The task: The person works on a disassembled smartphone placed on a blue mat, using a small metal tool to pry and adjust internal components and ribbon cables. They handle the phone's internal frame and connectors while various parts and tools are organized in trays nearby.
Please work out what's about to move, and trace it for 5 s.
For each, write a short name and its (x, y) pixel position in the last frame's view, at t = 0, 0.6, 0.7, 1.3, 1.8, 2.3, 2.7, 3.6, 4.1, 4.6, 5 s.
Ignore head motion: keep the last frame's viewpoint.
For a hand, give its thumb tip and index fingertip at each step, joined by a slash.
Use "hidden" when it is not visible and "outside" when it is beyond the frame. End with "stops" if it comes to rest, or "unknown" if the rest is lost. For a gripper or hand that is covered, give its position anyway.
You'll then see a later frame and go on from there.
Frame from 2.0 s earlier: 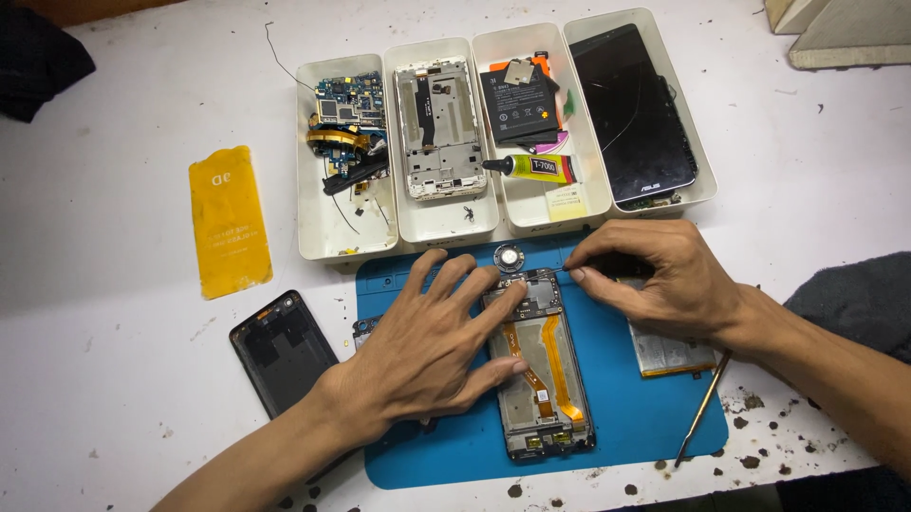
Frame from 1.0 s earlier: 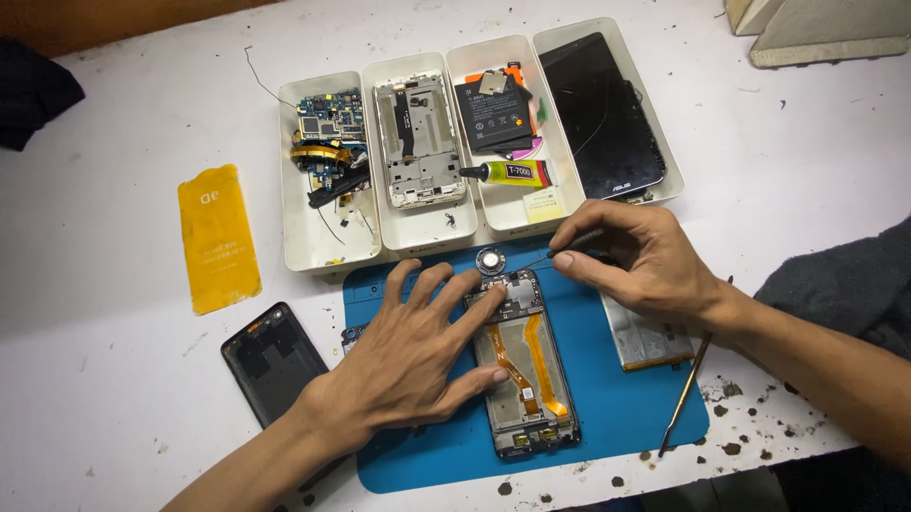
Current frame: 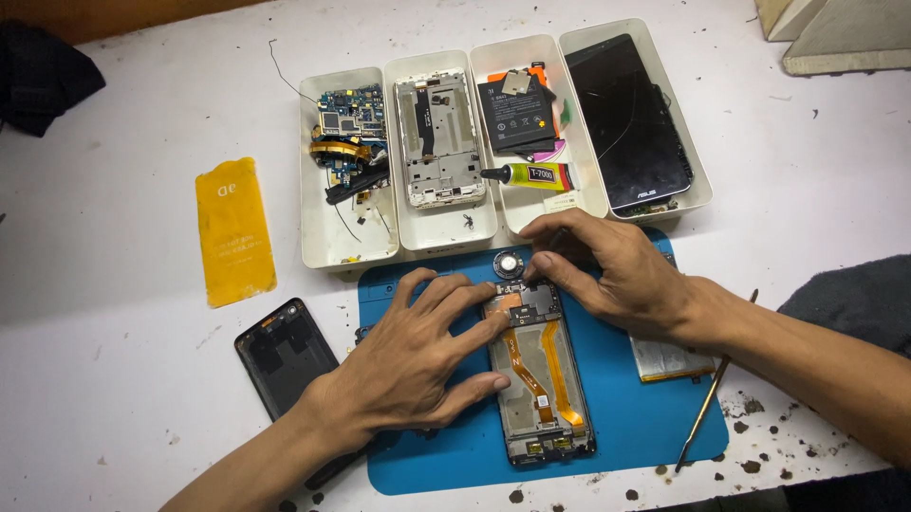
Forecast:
right hand: (537, 267)/(524, 235) (536, 269)/(522, 240) (536, 270)/(523, 241) (535, 272)/(523, 246) (536, 284)/(518, 256) (532, 284)/(518, 257) (532, 284)/(517, 256) (531, 291)/(510, 247) (535, 285)/(514, 251) (541, 285)/(521, 257) (539, 279)/(524, 253)

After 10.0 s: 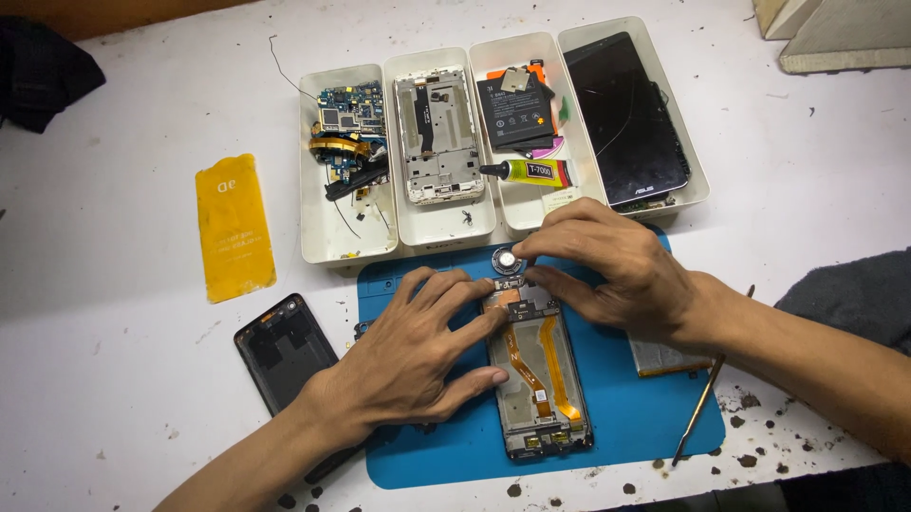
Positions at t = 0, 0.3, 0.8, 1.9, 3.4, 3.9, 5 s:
small black-handled precision screwdriver: (531, 263) (528, 263) (527, 267) (527, 271) (523, 275) (694, 161) (534, 395)
left hand: (505, 375)/(509, 304) (505, 375)/(510, 303) (505, 376)/(508, 304) (505, 378)/(508, 306) (508, 380)/(511, 309) (415, 296)/(401, 290) (507, 406)/(501, 399)
right hand: (529, 275)/(521, 251) (532, 271)/(519, 248) (532, 277)/(516, 254) (530, 279)/(517, 258) (528, 284)/(512, 262) (710, 179)/(738, 147) (554, 399)/(536, 381)

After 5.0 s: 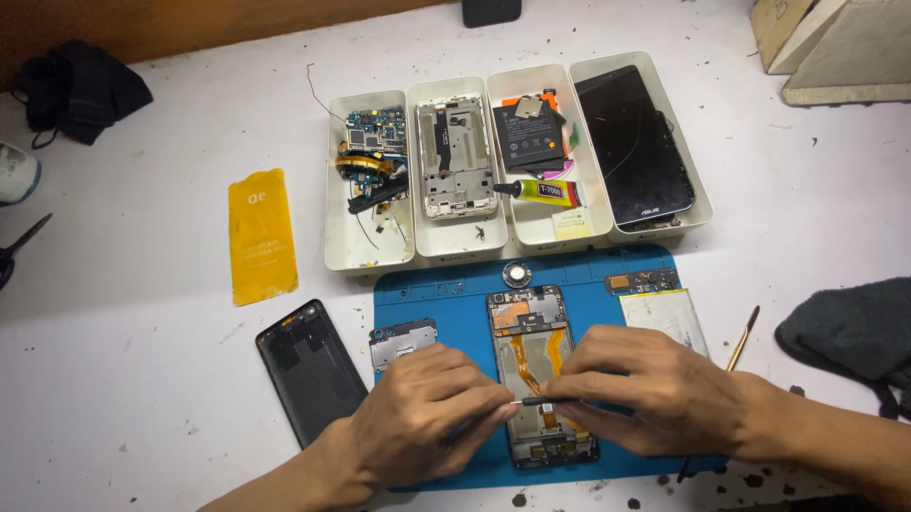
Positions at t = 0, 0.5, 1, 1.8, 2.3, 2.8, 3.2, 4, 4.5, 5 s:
small black-handled precision screwdriver: (541, 401) (578, 277) (575, 280) (556, 274) (560, 277) (576, 281) (566, 280) (578, 278) (556, 277) (570, 279)
left hand: (515, 410)/(509, 403) (465, 331)/(477, 289) (521, 347)/(513, 284) stops
right hand: (561, 407)/(543, 388) (596, 300)/(581, 273) (589, 299)/(573, 274) (568, 290)/(555, 265) (573, 293)/(563, 274) (590, 298)/(580, 276) (575, 293)/(564, 273) (590, 296)/(582, 273) (563, 292)/(555, 273) (580, 296)/(570, 271)

